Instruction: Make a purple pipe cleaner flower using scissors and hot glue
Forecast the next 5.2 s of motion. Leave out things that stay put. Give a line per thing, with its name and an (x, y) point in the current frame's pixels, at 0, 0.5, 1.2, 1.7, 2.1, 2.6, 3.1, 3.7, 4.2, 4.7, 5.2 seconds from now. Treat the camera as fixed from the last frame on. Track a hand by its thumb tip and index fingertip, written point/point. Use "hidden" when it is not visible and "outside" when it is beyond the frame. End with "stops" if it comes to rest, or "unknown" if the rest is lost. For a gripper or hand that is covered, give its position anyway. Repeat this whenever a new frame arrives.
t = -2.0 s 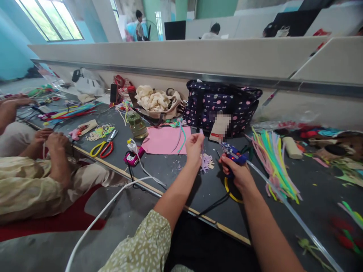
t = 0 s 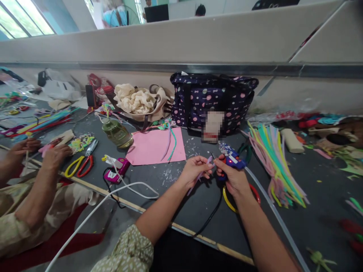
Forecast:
blue hot glue gun: (233, 159) (230, 159) (237, 160) (232, 160) (227, 165) (221, 168) (222, 169) (221, 169) (221, 169) (223, 169) (225, 169)
purple pipe cleaner flower stem: (201, 173) (201, 173) (201, 172) (202, 169) (194, 161) (194, 159) (195, 159) stops
left hand: (215, 166)/(209, 164) (212, 164)/(207, 163) (210, 160)/(210, 164) (214, 163)/(210, 168) (203, 155)/(202, 162) (200, 155)/(201, 163) (200, 157)/(201, 164) (200, 157)/(200, 164) (201, 157)/(201, 164) (202, 157)/(202, 165) (204, 157)/(203, 165)
right hand: (216, 161)/(221, 158) (213, 161)/(217, 159) (219, 161)/(223, 159) (217, 162)/(220, 160) (217, 167)/(214, 169) (210, 171)/(210, 172) (209, 171)/(210, 174) (208, 173)/(210, 174) (209, 173)/(210, 174) (210, 172)/(211, 174) (211, 172)/(213, 175)

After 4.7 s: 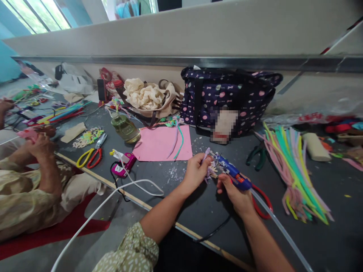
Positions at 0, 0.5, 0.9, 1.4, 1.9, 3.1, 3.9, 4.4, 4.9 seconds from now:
blue hot glue gun: (233, 172) (235, 173) (235, 173) (235, 173) (235, 173) (237, 174) (235, 174) (237, 171) (245, 167)
purple pipe cleaner flower stem: (205, 159) (206, 160) (206, 160) (206, 160) (206, 161) (206, 161) (206, 160) (204, 159) (206, 170)
left hand: (211, 158)/(210, 166) (213, 159)/(211, 167) (212, 159)/(211, 166) (212, 159)/(211, 166) (212, 159)/(211, 167) (213, 159)/(212, 167) (212, 159)/(211, 167) (213, 157)/(211, 165) (221, 165)/(218, 170)
right hand: (218, 175)/(219, 177) (219, 175)/(221, 178) (220, 175)/(221, 178) (220, 175)/(221, 179) (221, 174)/(220, 179) (221, 175)/(224, 186) (220, 176)/(224, 187) (221, 171)/(224, 183) (225, 167)/(229, 168)

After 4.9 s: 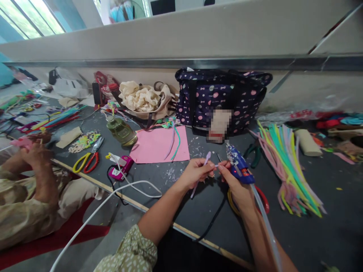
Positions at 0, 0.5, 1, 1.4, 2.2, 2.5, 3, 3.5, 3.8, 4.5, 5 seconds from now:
blue hot glue gun: (239, 165) (242, 165) (248, 163) (247, 163) (246, 162) (252, 163) (237, 167) (233, 170) stops
purple pipe cleaner flower stem: (202, 170) (205, 168) (211, 169) (213, 170) (214, 171) (207, 168) (201, 165) stops
left hand: (216, 164)/(214, 170) (216, 162)/(215, 168) (217, 164)/(216, 170) (220, 167)/(217, 172) (220, 168)/(219, 173) (214, 161)/(213, 165) (206, 155)/(206, 157) stops
right hand: (220, 166)/(224, 166) (223, 165)/(227, 167) (228, 164)/(232, 165) (227, 163)/(230, 164) (226, 163)/(230, 164) (233, 162)/(232, 164) (224, 170)/(221, 172) (221, 171)/(220, 177) (221, 172)/(221, 179) (219, 173)/(221, 182) (218, 174)/(220, 182)

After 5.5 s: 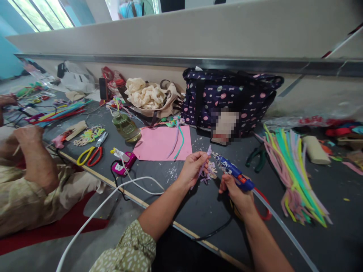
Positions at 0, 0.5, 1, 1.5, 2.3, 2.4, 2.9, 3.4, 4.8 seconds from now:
blue hot glue gun: (235, 173) (236, 169) (223, 166) (219, 166) (238, 164) (240, 164) (250, 164) stops
purple pipe cleaner flower stem: (204, 163) (203, 162) (198, 164) (199, 164) (206, 169) (206, 170) (211, 172) stops
left hand: (209, 155)/(209, 157) (207, 154)/(207, 156) (203, 152)/(203, 154) (203, 152)/(203, 154) (215, 160)/(213, 163) (215, 161)/(213, 164) (217, 169)/(215, 171) stops
right hand: (221, 176)/(222, 185) (222, 168)/(224, 177) (215, 174)/(218, 168) (214, 173)/(218, 170) (221, 167)/(223, 167) (222, 167)/(225, 167) (229, 165)/(233, 165) (228, 164)/(232, 165) (229, 165)/(231, 167)

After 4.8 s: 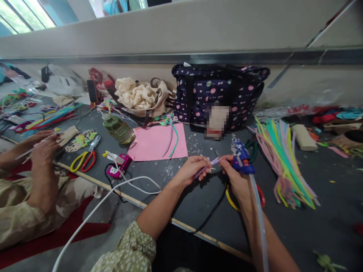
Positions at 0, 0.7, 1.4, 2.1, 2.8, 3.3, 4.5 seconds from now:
blue hot glue gun: (242, 157) (241, 157) (242, 158) (237, 158) (227, 162) stops
purple pipe cleaner flower stem: (206, 167) (206, 168) (207, 168) (203, 159) (196, 161) (195, 160) (197, 164)
left hand: (212, 164)/(211, 166) (212, 163)/(211, 167) (213, 165)/(211, 168) (209, 158)/(206, 157) (201, 150)/(199, 152) (200, 150)/(198, 152) (203, 151)/(201, 154)
right hand: (222, 159)/(224, 161) (221, 159)/(224, 161) (221, 159)/(226, 161) (222, 158)/(220, 160) (216, 167)/(215, 167) (214, 168)/(213, 167) (213, 167)/(215, 168)

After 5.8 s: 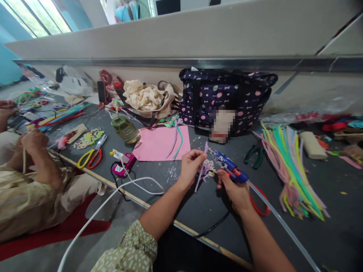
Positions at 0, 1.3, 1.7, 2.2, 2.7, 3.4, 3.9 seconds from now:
blue hot glue gun: (231, 168) (229, 167) (233, 161) (217, 162) (226, 160) (233, 160) (238, 161)
right hand: (217, 170)/(219, 175) (217, 171)/(219, 180) (219, 166)/(223, 167) (211, 169)/(214, 166) (216, 165)/(221, 164) unknown

